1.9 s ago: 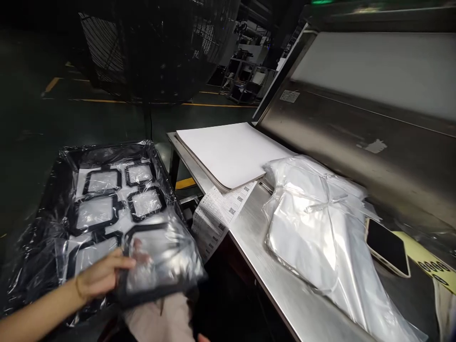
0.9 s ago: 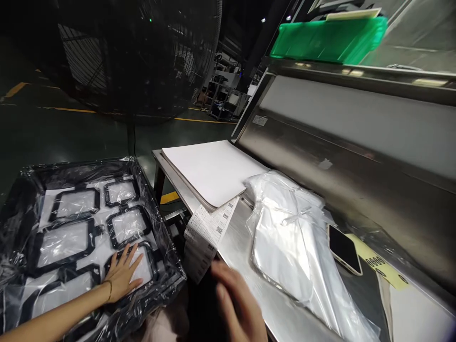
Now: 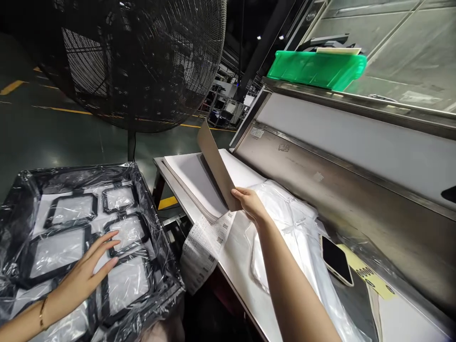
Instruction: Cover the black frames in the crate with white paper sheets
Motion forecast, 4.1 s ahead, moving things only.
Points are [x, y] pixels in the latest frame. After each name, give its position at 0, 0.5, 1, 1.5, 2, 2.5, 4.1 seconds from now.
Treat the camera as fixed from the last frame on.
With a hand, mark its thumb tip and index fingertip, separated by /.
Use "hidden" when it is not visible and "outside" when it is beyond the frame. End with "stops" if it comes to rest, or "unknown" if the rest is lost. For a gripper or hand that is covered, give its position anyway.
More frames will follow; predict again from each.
white paper sheet: [219, 169] [217, 175] [211, 177] [179, 178] [106, 204] [84, 239] [87, 252]
left hand: [115, 256]/[121, 244] [109, 271]/[117, 259] [103, 284]/[102, 262] [90, 251]/[98, 240] [124, 218]/[132, 200] [112, 257]/[119, 236] [128, 243]/[130, 229]
right hand: [228, 188]/[225, 192] [218, 197]/[219, 201] [212, 198]/[211, 193] [196, 220]/[181, 210] [154, 262]/[137, 259] [161, 250]/[156, 243] unknown

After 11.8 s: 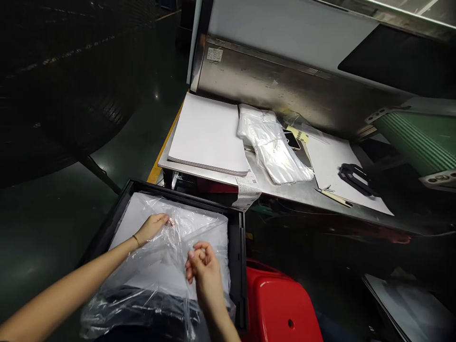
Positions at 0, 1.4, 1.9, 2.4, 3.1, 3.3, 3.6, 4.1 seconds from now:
large clear plastic liner bag: [167, 261] [165, 258] [170, 257] [170, 256] [167, 260] [168, 256] [168, 251] [166, 252]
left hand: [172, 215]/[174, 220] [160, 236]/[159, 232] [155, 221]/[157, 226] [180, 236]/[186, 226] [163, 249]/[174, 242] [165, 244]/[175, 246] [170, 236]/[170, 235] [168, 240]/[169, 244]
right hand: [189, 250]/[192, 250] [165, 233]/[167, 224] [204, 221]/[192, 228] [174, 242]/[176, 243] [148, 273]/[145, 270] [193, 233]/[186, 236] [168, 222]/[170, 228] [166, 225]/[172, 231]

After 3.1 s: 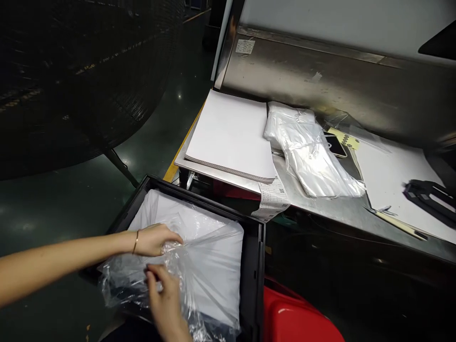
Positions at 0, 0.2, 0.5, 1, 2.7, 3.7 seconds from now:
large clear plastic liner bag: [175, 264] [176, 261] [177, 254] [175, 255] [190, 237] [181, 250]
left hand: [171, 252]/[183, 246] [174, 247]/[184, 251] [179, 240]/[180, 239] [177, 243]/[178, 248] [186, 248]/[192, 245] [157, 246]/[165, 236]
right hand: [154, 275]/[151, 271] [205, 241]/[197, 242] [179, 224]/[181, 231] [177, 227]/[183, 234] unknown

